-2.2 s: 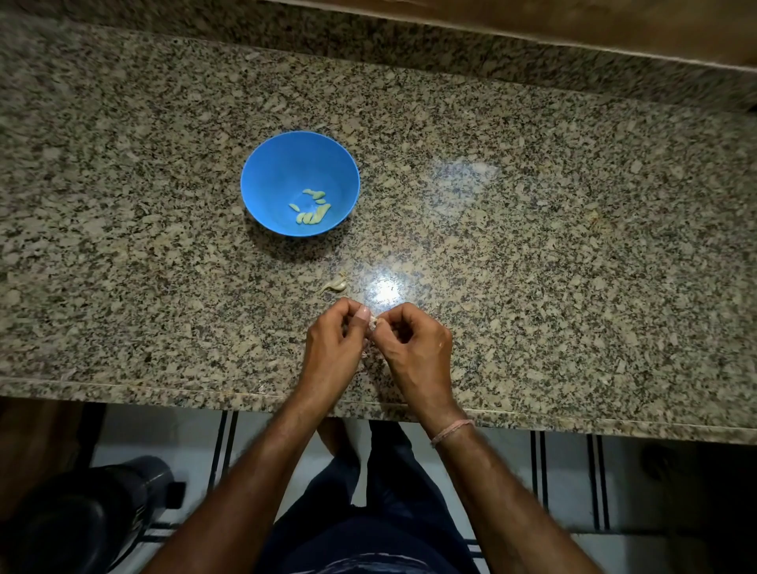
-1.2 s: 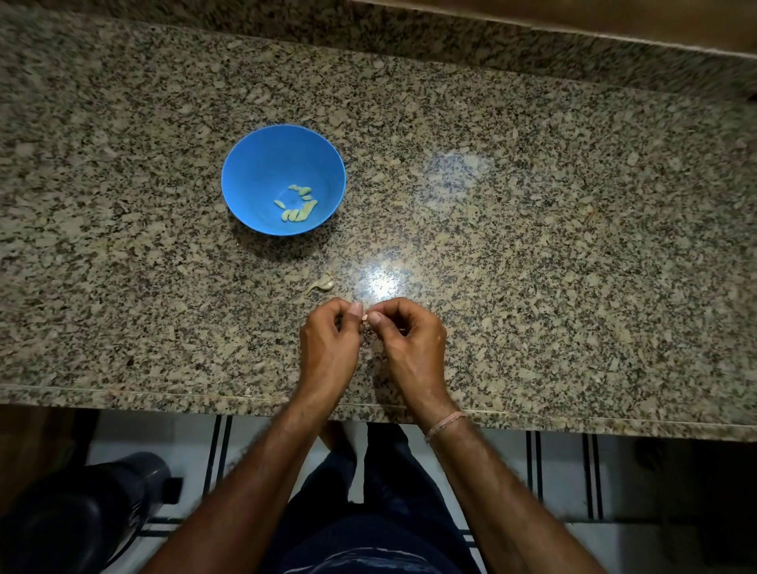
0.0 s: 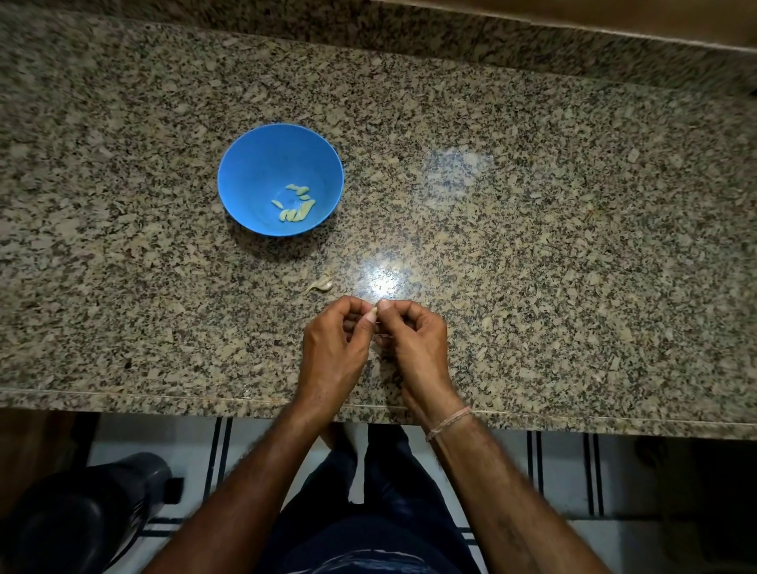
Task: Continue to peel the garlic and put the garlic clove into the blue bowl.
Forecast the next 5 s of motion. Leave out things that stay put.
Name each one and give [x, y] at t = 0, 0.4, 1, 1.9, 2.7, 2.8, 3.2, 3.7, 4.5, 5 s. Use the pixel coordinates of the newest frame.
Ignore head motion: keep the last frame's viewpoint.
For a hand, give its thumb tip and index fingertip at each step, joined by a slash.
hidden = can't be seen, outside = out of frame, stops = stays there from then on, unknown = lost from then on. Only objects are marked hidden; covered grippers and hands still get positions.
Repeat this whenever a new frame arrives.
papery garlic skin: hidden hidden hidden hidden hidden [367, 323] [384, 311] [405, 298] [397, 324] [384, 332]
left hand: [371, 310]/[370, 311] [368, 309]/[366, 315] [364, 307]/[355, 320] [374, 311]/[376, 314] [342, 307]/[343, 324] [319, 305]/[316, 321] [372, 342]/[357, 324] [386, 317]/[383, 322] [369, 332]/[366, 320] [341, 336]/[349, 336]
right hand: [383, 305]/[377, 311] [378, 312]/[374, 305] [387, 308]/[382, 311] [386, 314]/[383, 313] [373, 309]/[370, 330] [374, 317]/[370, 314] [409, 333]/[409, 321] [413, 303]/[407, 285] [403, 318]/[398, 324] [387, 331]/[382, 333]

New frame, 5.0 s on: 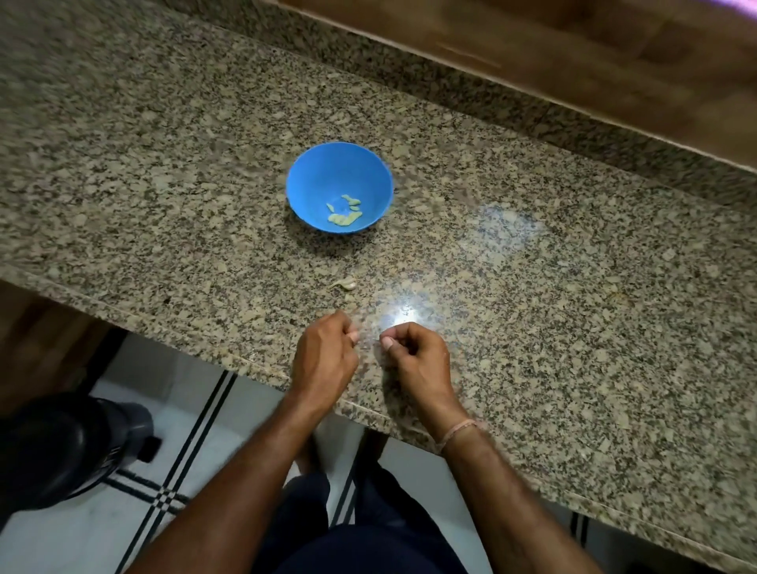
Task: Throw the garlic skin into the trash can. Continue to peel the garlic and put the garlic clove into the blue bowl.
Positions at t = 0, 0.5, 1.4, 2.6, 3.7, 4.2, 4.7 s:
papery garlic skin: [386, 340] [64, 417] outside hidden hidden hidden hidden
left hand: [346, 332]/[353, 335] [28, 455]/[14, 472] outside [9, 452]/[27, 455] outside [277, 322]/[270, 301] [344, 301]/[344, 295]
right hand: [388, 340]/[383, 340] [63, 427]/[72, 431] outside [2, 468]/[23, 467] outside/[3, 430] [308, 319]/[316, 306] [377, 302]/[386, 283]

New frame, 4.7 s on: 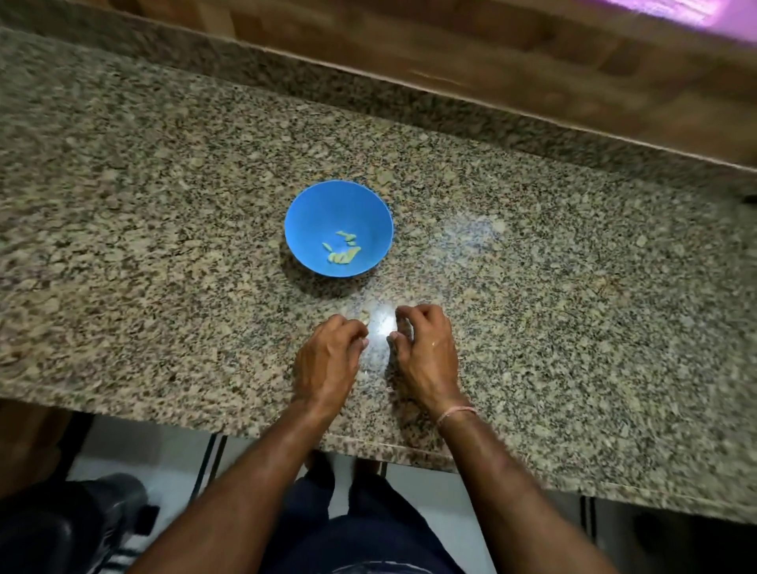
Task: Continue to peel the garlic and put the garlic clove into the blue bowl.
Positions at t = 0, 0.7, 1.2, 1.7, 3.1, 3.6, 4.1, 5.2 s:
garlic piece with stem: [359, 321] [359, 321] [361, 317] [386, 318] [392, 348] [391, 354] [390, 343] [369, 356]
left hand: [364, 341]/[363, 335] [343, 245]/[345, 241] [356, 323]/[366, 299] [384, 325]/[380, 309] [393, 353]/[388, 347] [387, 359]/[385, 353] [380, 344]/[377, 340] [370, 368]/[353, 356]
right hand: [395, 335]/[400, 314] [389, 323]/[402, 306] [396, 324]/[400, 307] [399, 322]/[400, 315] [397, 347]/[400, 347] [402, 353]/[397, 355] [400, 340]/[402, 336] [401, 368]/[408, 379]

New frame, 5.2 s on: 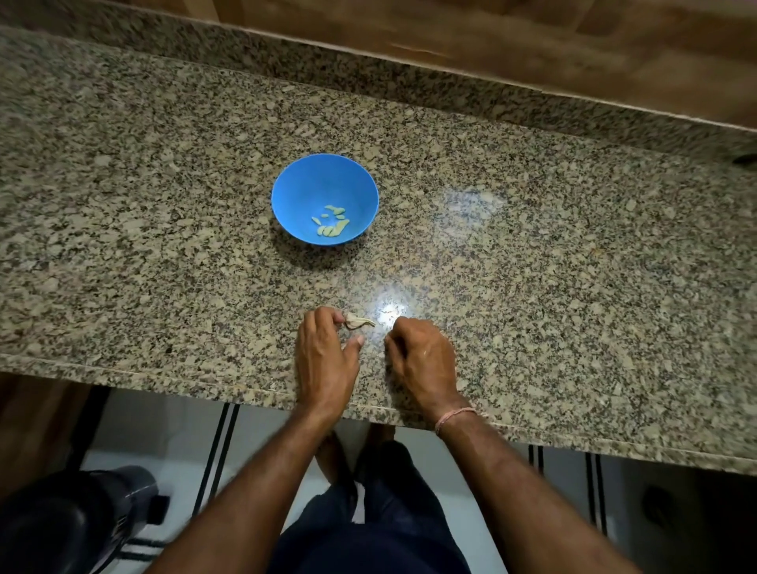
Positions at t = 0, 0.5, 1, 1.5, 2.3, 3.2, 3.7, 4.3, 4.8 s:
garlic clove: hidden [379, 341] [382, 337] [389, 331] [391, 338] [389, 333] [392, 325] [389, 328] [394, 325]
left hand: [362, 336]/[344, 323] [376, 330]/[377, 338] [374, 339]/[384, 346] [383, 328]/[390, 345] [385, 337]/[393, 352] [379, 334]/[391, 344] [384, 323]/[386, 326] [382, 324]/[384, 331] [385, 317]/[384, 317]
right hand: [391, 335]/[398, 344] [385, 342]/[384, 347] [390, 330]/[396, 348] [395, 328]/[397, 351] [401, 328]/[409, 351] [395, 338]/[394, 339] [400, 327]/[400, 332] stops

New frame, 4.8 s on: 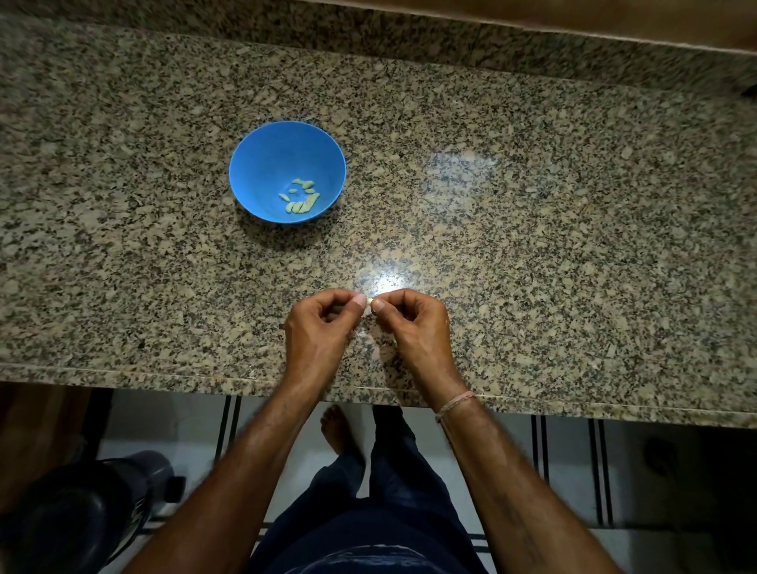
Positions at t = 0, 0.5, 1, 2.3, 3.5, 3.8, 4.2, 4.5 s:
garlic clove: [370, 303] [366, 303] [370, 306] [371, 297] [384, 292] [379, 292] stops
left hand: [359, 295]/[359, 295] [360, 307]/[362, 303] [362, 308]/[369, 312] [361, 296]/[362, 291] [377, 288]/[377, 288] [368, 287]/[370, 291] [374, 289]/[373, 291] [367, 290]/[371, 292]
right hand: [376, 301]/[376, 304] [375, 302]/[373, 306] [377, 303]/[379, 310] [377, 298]/[376, 294] [390, 295]/[393, 288] [399, 297]/[390, 287] [389, 289]/[388, 286] [387, 288]/[385, 280]

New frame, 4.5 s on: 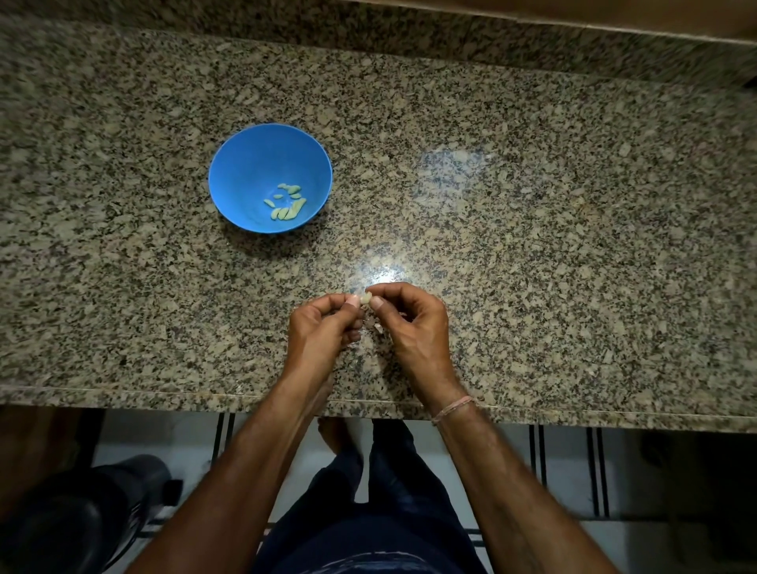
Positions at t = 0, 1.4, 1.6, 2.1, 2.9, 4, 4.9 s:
garlic clove: [365, 298] [363, 304] [364, 306] [358, 309] [360, 310] [366, 305] [380, 305]
left hand: [356, 301]/[360, 302] [353, 298]/[353, 303] [355, 299]/[357, 309] [352, 303]/[359, 315] [359, 310]/[365, 322] [356, 297]/[361, 318] [356, 293]/[355, 298]
right hand: [376, 300]/[375, 291] [371, 301]/[369, 320] [371, 297]/[377, 318] [365, 298]/[371, 320] [373, 296]/[377, 319] [377, 308]/[375, 302] [386, 308]/[387, 304]

